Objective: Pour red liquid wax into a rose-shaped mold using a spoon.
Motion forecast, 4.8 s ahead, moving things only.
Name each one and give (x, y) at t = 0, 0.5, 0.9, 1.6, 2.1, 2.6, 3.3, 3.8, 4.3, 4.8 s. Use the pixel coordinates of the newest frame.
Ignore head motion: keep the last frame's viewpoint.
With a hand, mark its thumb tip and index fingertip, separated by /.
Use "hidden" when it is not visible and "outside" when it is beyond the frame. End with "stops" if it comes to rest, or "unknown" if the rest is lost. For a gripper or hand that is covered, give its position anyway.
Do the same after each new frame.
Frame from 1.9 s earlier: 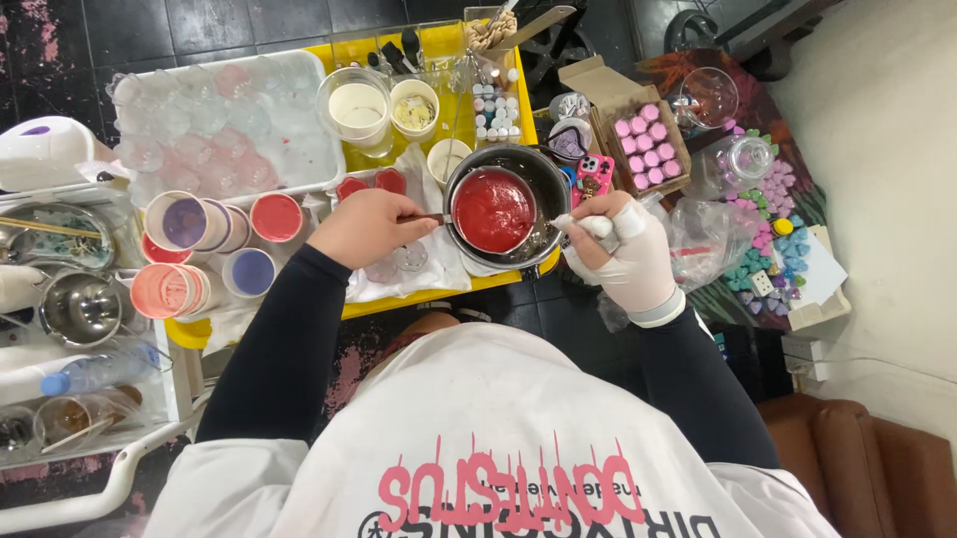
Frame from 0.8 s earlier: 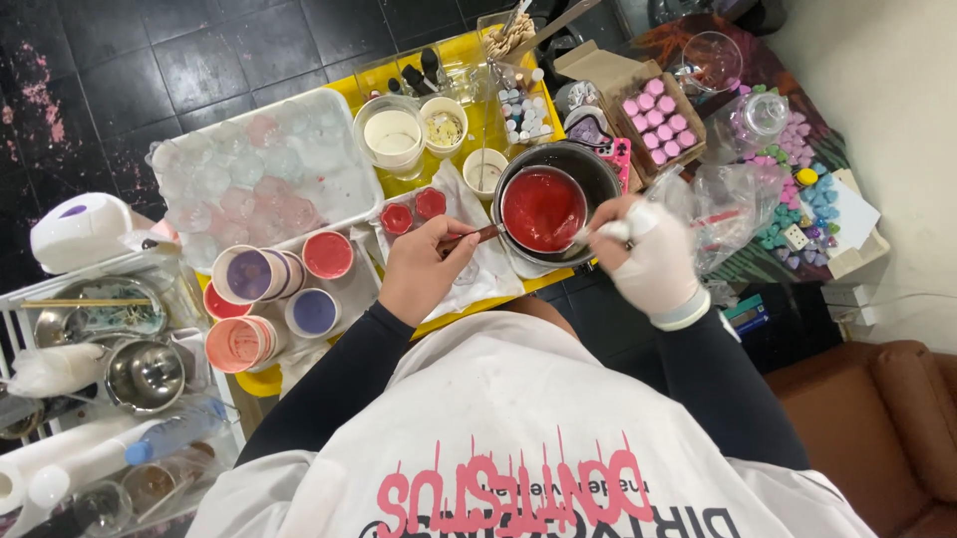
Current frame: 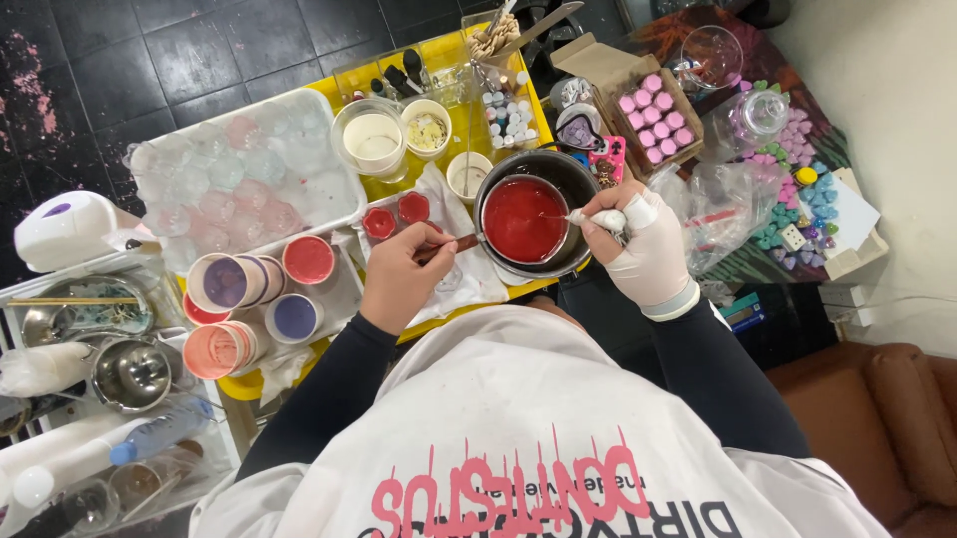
thin metal spoon with white-wrapped handle: (576, 218) (579, 221) (546, 250) (544, 229) (533, 239) (530, 253) (546, 227) (538, 243) (534, 259) (545, 267)
right hand: (587, 221)/(597, 213) (591, 226)/(601, 220) (557, 262)/(564, 255) (549, 248)/(557, 241) (540, 262)/(542, 252) (538, 276)/(539, 266) (557, 250)/(561, 242) (547, 268)/(550, 257) (547, 284)/(548, 277) (561, 282)/(564, 274)

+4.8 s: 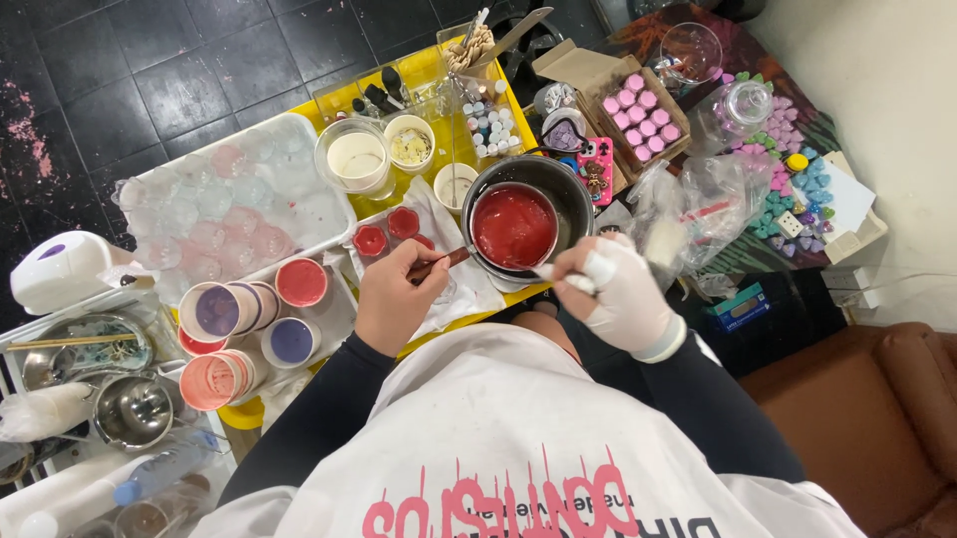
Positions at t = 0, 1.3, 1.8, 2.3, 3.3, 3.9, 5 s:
thin metal spoon with white-wrapped handle: (543, 271) (566, 237) (574, 214) (573, 206) (577, 209) (584, 220) (528, 230)
right hand: (560, 285)/(562, 277) (579, 240)/(586, 230) (586, 218)/(591, 207) (579, 197)/(584, 187) (584, 201)/(590, 191) (597, 209)/(602, 201) (536, 234)/(542, 225)

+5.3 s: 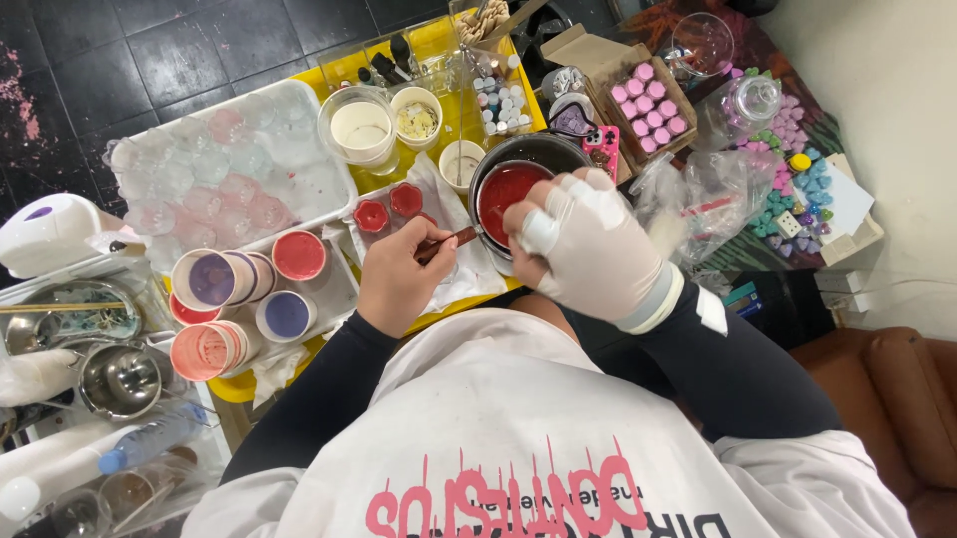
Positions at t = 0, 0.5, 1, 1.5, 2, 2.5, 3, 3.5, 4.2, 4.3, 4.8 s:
small metal melting pan with wooden handle: (517, 205) (522, 207) (520, 209) (519, 207) (519, 210) (516, 204) (527, 203) (523, 207) (497, 216) stops
thin metal spoon with white-wrapped handle: (508, 235) (510, 273) (507, 278) (516, 269) (540, 256) (560, 235) (586, 231) (582, 209) (551, 215) (552, 204) (558, 214)
left hand: (453, 245)/(442, 245) (459, 246)/(448, 246) (456, 247)/(445, 247) (451, 247)/(443, 249) (450, 249)/(439, 249) (449, 244)/(440, 244) (459, 244)/(450, 244) (452, 246)/(445, 244) (424, 248)/(410, 235) (422, 246)/(412, 235) (410, 245)/(432, 245)
right hand: (521, 246)/(517, 229) (525, 328)/(509, 305) (522, 323)/(508, 314) (536, 314)/(516, 303) (563, 287)/(544, 261) (575, 246)/(576, 233) (604, 226)/(611, 222) (599, 203)/(600, 205) (573, 194)/(567, 200) (574, 184)/(567, 184) (573, 193)/(568, 197)

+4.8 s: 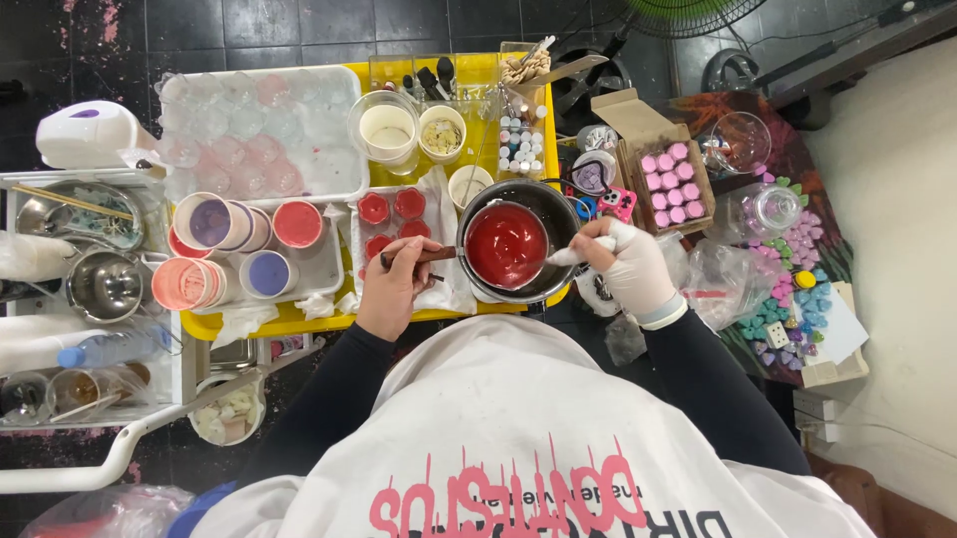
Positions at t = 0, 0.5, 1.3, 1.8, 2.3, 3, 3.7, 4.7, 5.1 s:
thin metal spoon with white-wrapped handle: (561, 257) (561, 243) (553, 234) (546, 235) (545, 234) (558, 239) (484, 190) (512, 150) (502, 142)
left hand: (415, 245)/(436, 251) (418, 239)/(438, 252) (423, 225)/(436, 237) stops
right hand: (580, 241)/(575, 244) (580, 244)/(579, 237) (554, 248)/(561, 240) (546, 250)/(550, 239) (547, 255)/(550, 241) (569, 256)/(570, 240) (480, 179)/(478, 167) (500, 127)/(506, 118) (490, 112)/(496, 103)

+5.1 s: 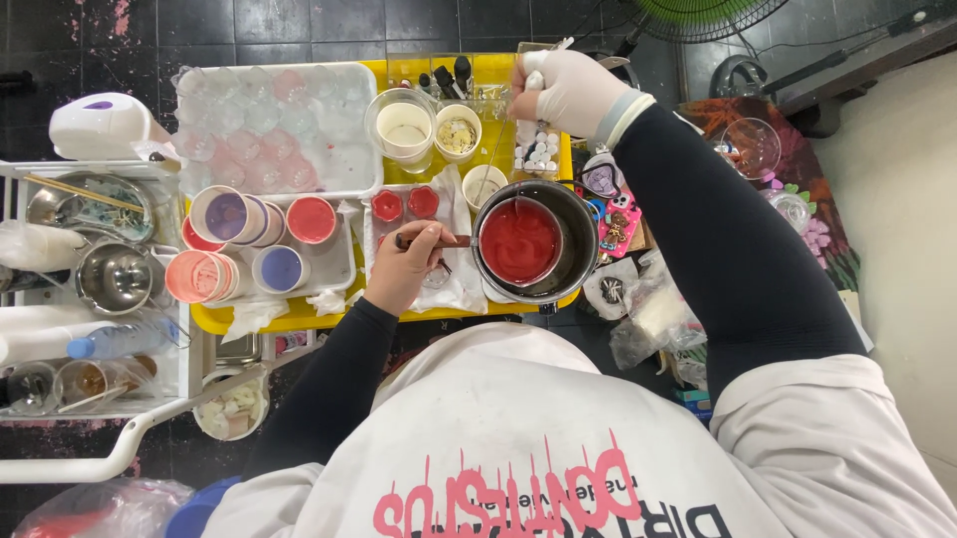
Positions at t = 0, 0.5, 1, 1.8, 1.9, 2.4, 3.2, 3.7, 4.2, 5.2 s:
thin metal spoon with white-wrapped handle: (523, 140) (544, 152) (564, 176) (532, 251) (539, 237) (530, 247) (554, 269) (561, 271) (562, 274) (598, 258)
right hand: (513, 110)/(519, 102) (533, 127)/(541, 121) (558, 156)/(566, 153) (528, 274)/(536, 250) (536, 256)/(546, 233) (516, 267)/(527, 252) (549, 274)/(562, 271) (562, 275)/(575, 271) (566, 278)/(577, 274) (621, 246)/(618, 247)

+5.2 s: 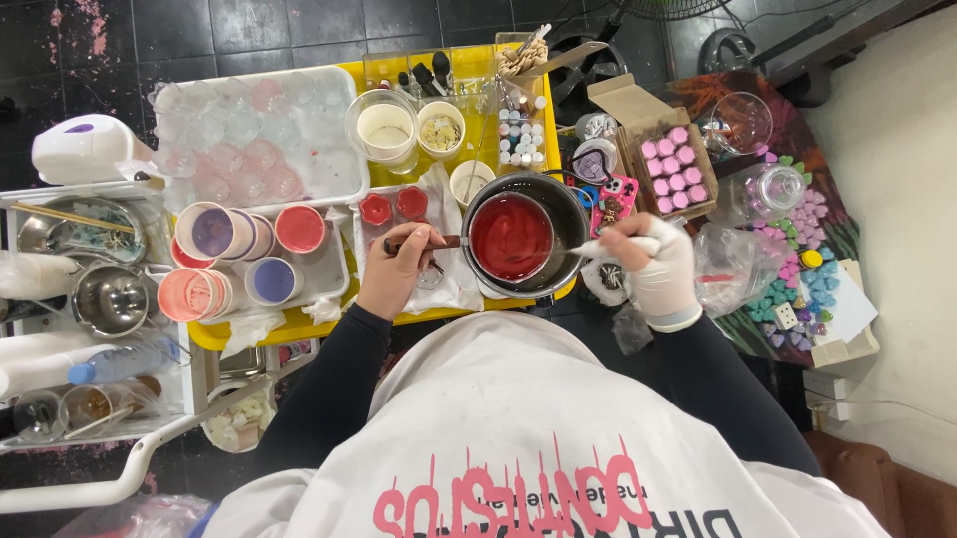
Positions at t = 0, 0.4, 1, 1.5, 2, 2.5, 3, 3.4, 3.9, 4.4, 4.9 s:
thin metal spoon with white-wrapped handle: (588, 250) (564, 247) (582, 255) (584, 261) (574, 269) (554, 230) (575, 223) (593, 235) (580, 251) stops
right hand: (610, 236)/(607, 237) (584, 239)/(582, 240) (601, 244)/(600, 247) (604, 253)/(605, 255) (582, 266)/(595, 269) (574, 225)/(571, 223) (597, 220)/(595, 218) (617, 222)/(617, 225) (596, 249)/(600, 248) (607, 235)/(606, 234) (606, 237)/(604, 234)

